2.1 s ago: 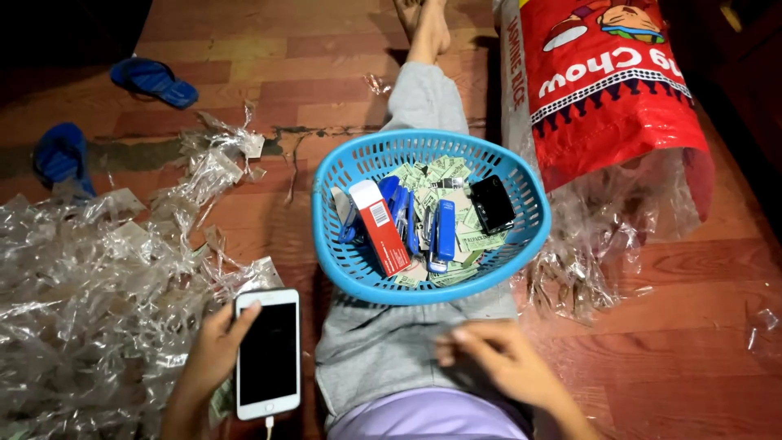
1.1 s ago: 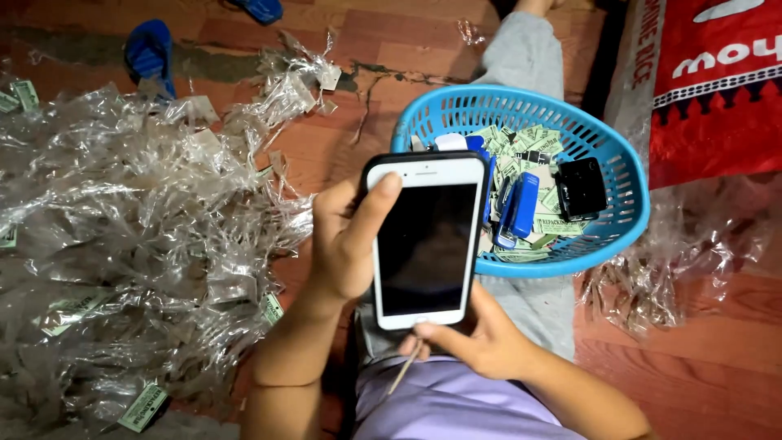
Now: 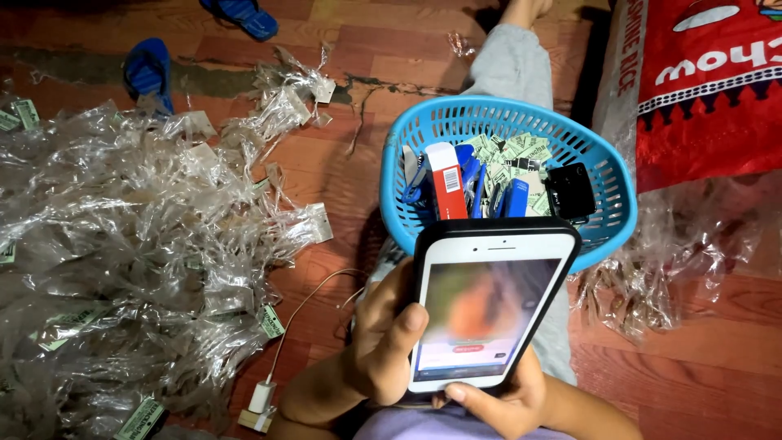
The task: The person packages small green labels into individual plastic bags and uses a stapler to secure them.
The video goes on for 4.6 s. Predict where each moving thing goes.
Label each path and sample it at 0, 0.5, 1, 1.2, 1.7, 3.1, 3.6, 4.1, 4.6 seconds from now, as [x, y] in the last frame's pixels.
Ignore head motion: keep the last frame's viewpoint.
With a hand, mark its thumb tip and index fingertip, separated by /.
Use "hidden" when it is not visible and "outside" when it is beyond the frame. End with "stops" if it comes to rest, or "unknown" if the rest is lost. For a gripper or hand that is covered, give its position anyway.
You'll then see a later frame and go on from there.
white smartphone in black case: [485, 310] [482, 298] [476, 293] [487, 294] [415, 271] [328, 286] [342, 288] stops
white charging cable: [320, 285] [322, 284] [320, 286] [322, 286] [297, 321] stops
clear plastic bags: hidden hidden hidden hidden hidden hidden [746, 265] [645, 312] [609, 258]
left hand: [421, 312]/[455, 262] [428, 307]/[456, 249] [427, 294]/[456, 253] [434, 300]/[469, 269] [361, 246]/[378, 247] [317, 267]/[308, 261] [413, 220]/[416, 190] [607, 318]/[598, 328] [545, 279]/[554, 292]
right hand: [453, 393]/[448, 359] [457, 389]/[460, 328] [472, 379]/[478, 314] [488, 349]/[468, 315] [498, 324]/[472, 278] [668, 193]/[668, 202] [758, 280]/[742, 295] [695, 322]/[696, 310] [749, 324]/[754, 292]

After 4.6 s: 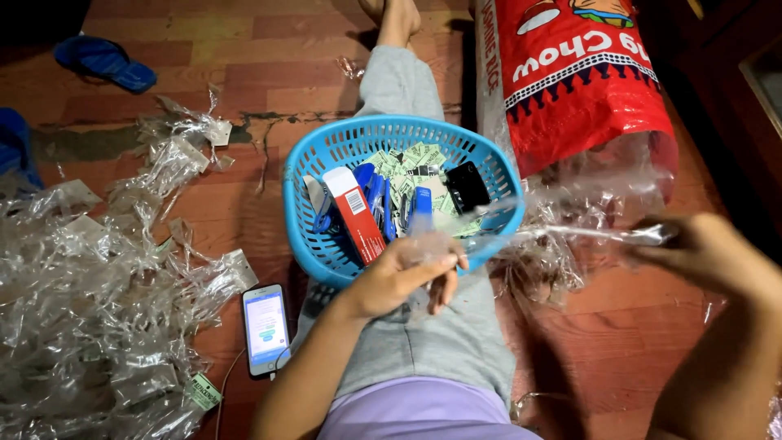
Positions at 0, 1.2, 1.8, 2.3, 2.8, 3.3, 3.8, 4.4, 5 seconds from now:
clear plastic bags: [513, 232] [437, 273] [452, 264] [463, 252] [466, 277] [463, 288] [438, 277] [387, 264] [388, 259]
left hand: [456, 265]/[467, 274] [444, 253]/[457, 246] [460, 247]/[469, 237] [483, 254]/[487, 262] [467, 257]/[474, 276] [460, 254]/[454, 293] [443, 245]/[464, 238] [372, 223]/[391, 252] [381, 222]/[400, 245]
right hand: [634, 259]/[631, 232] [446, 279]/[454, 254] [498, 243]/[506, 228] [481, 249]/[492, 244] [494, 234]/[514, 201] [466, 270]/[483, 264] [431, 229]/[449, 225] [457, 235]/[447, 213] [463, 192]/[467, 189]

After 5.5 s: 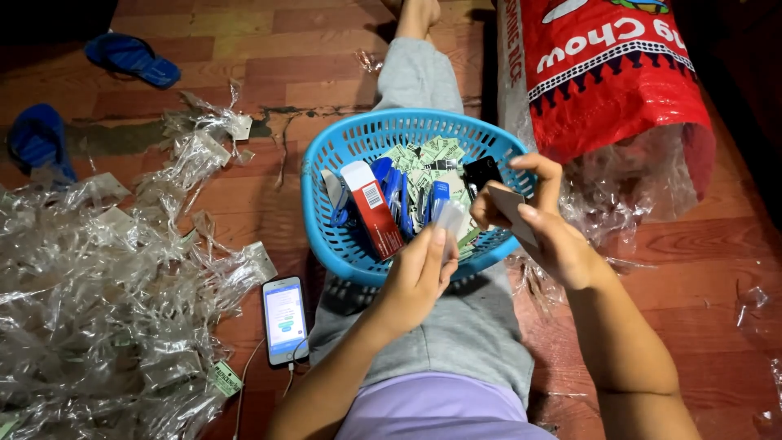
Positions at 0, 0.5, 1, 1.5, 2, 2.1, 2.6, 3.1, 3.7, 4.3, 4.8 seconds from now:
clear plastic bags: [447, 232] [455, 232] [440, 259] [402, 266] [421, 229] [426, 234] [412, 239] [401, 243] [385, 273] [397, 310] [376, 251]
clear plastic bags: hidden hidden hidden hidden hidden hidden hidden hidden [579, 235] [604, 243] [592, 291]
green paper label: [513, 215] [477, 242] [482, 232] [437, 212] [433, 214] [434, 221] [449, 227] [419, 205] [392, 200] [391, 202] [389, 205]
blue stapler: [439, 202] [439, 202] [439, 202] [439, 202] [551, 181] [546, 197] [491, 204] [448, 194] [456, 182] stops
left hand: [440, 234]/[457, 259] [445, 244]/[456, 248] [461, 247]/[459, 244] [406, 222]/[407, 217] [423, 226]/[422, 224] [429, 227]/[428, 228] [445, 230]/[443, 224] [396, 233]/[397, 231] [376, 209]/[360, 183] [424, 224]/[426, 203] [541, 330]/[537, 248]
right hand: [537, 213]/[511, 164] [471, 257]/[484, 246] [467, 234]/[500, 197] [444, 197]/[455, 206] [539, 162]/[555, 146] [561, 172]/[557, 168] [553, 165]/[493, 187] [426, 187]/[439, 184] [549, 254]/[597, 241] [617, 242]/[610, 240] [615, 306]/[581, 288]

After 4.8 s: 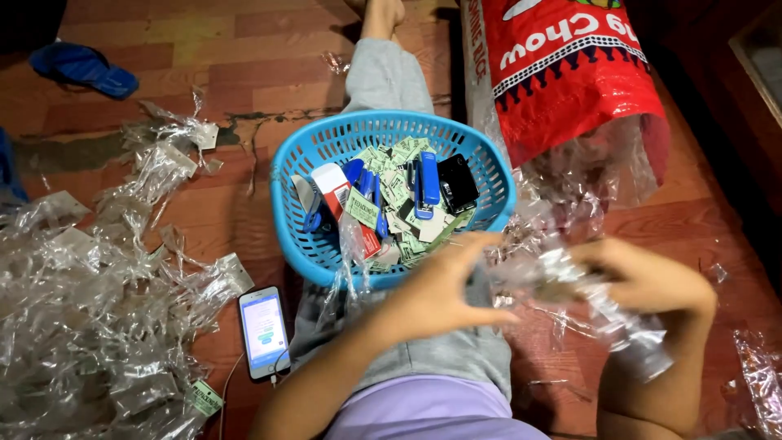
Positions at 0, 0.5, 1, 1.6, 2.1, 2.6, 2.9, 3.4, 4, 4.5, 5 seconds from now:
clear plastic bags: [562, 279] [537, 226] [463, 249] [450, 254] [441, 244] [421, 226] [453, 245] [454, 262] [465, 262] [467, 265] [473, 270]
left hand: [512, 320]/[505, 240] [488, 264]/[495, 273] [452, 229]/[474, 233] [458, 231]/[484, 243] [454, 234]/[473, 220] [440, 222]/[453, 214] [466, 247]/[474, 225] [458, 241]/[478, 256] [479, 262]/[483, 264] [488, 266]/[489, 277] [464, 252]/[480, 259]
right hand: [583, 292]/[551, 276] [627, 203]/[624, 218] [511, 243]/[492, 271] [482, 311]/[488, 324] [528, 259]/[511, 265] [553, 233]/[570, 220] [485, 266]/[507, 226] [486, 262]/[502, 255] [480, 255]/[498, 250] [488, 236]/[508, 225] [489, 250]/[502, 249]

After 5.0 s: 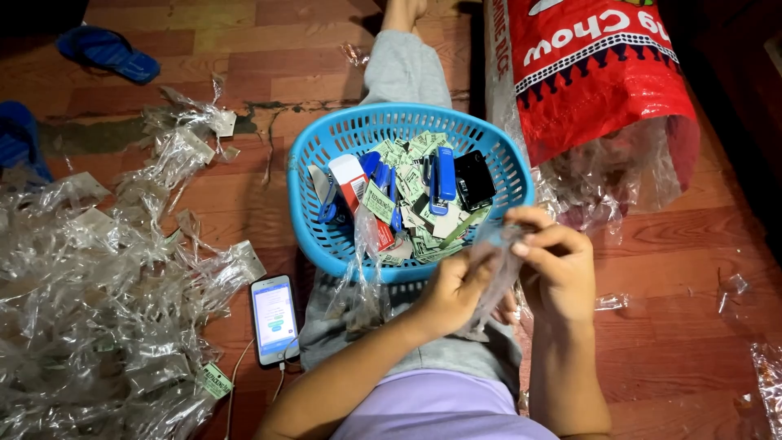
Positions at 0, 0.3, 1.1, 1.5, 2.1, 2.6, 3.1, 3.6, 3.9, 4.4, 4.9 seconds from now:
clear plastic bags: [365, 251] [365, 251] [365, 251] [347, 257] [409, 291] [406, 294] [402, 278] [404, 250] [409, 241] [410, 241] [430, 247]
clear plastic bags: [494, 271] [494, 279] [421, 253] [307, 273] [417, 317] [404, 318] [397, 305] [405, 297] [416, 296] [414, 298] [401, 303]
green paper label: [379, 200] [379, 200] [379, 200] [387, 213] [425, 227] [436, 215] [428, 209] [434, 223] [446, 220] [437, 217] [449, 233]
black hole punch: [474, 180] [474, 180] [474, 180] [474, 180] [474, 180] [474, 180] [474, 180] [490, 160] [503, 222] [474, 222] [481, 232]
left hand: [485, 252]/[501, 260] [482, 251]/[503, 253] [413, 232]/[441, 250] [279, 224]/[313, 244] [417, 224]/[426, 239] [422, 229]/[441, 227] [436, 222]/[415, 263] [424, 240]/[429, 239] [422, 237]/[427, 240] [422, 234]/[430, 240] [430, 246]/[438, 232]
right hand: [511, 251]/[525, 251] [518, 253]/[534, 245] [418, 200]/[420, 177] [402, 225]/[402, 214] [435, 238]/[455, 232] [440, 215]/[477, 200] [441, 196]/[469, 185] [490, 166]/[503, 153] [494, 216]/[517, 179] [473, 214]/[488, 197] [466, 260]/[481, 227]

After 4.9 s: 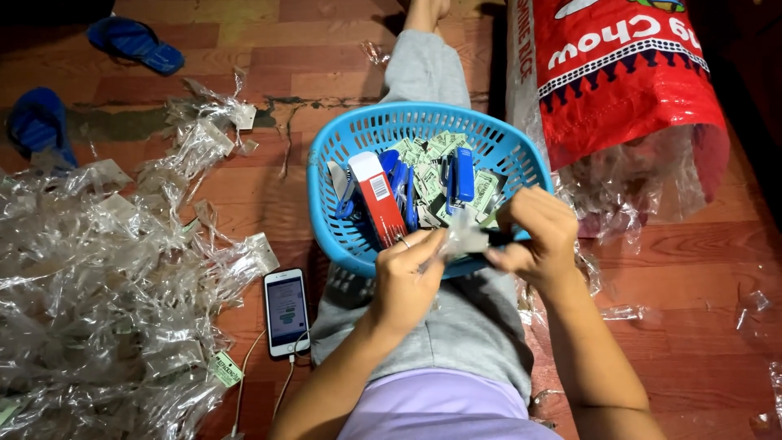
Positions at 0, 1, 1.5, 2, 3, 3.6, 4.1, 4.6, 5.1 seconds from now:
clear plastic bags: [447, 247] [383, 278] [383, 277] [405, 276] [417, 277] [411, 280] [410, 285] [415, 279] [450, 259]
clear plastic bags: [413, 301] [390, 308] [391, 308] [411, 307] [419, 306] [411, 308] [413, 305] [421, 300] [445, 268]
green paper label: [466, 235] [400, 202] [400, 201] [414, 215] [426, 220] [438, 220] [430, 223] [424, 224] [469, 233]
blue stapler: [463, 177] [463, 177] [463, 177] [463, 177] [463, 177] [463, 177] [461, 170] [471, 160] [524, 204]
black hole punch: [503, 235] [448, 241] [475, 187] [455, 200] [463, 207] [487, 187] [493, 231] stops
left hand: [445, 246]/[453, 233] [388, 222]/[391, 236] [391, 219]/[393, 233] [415, 228]/[417, 245] [426, 234]/[427, 252] [424, 235]/[426, 251] [437, 228]/[421, 269] [424, 233]/[427, 250] [441, 249]/[445, 248]
right hand: [481, 262]/[497, 230] [456, 240]/[440, 222] [488, 176]/[470, 173] [454, 205]/[462, 184] [454, 214]/[471, 197] [487, 133]/[499, 161] [445, 181]/[479, 171] [488, 153]/[476, 159] [535, 179]/[517, 180]

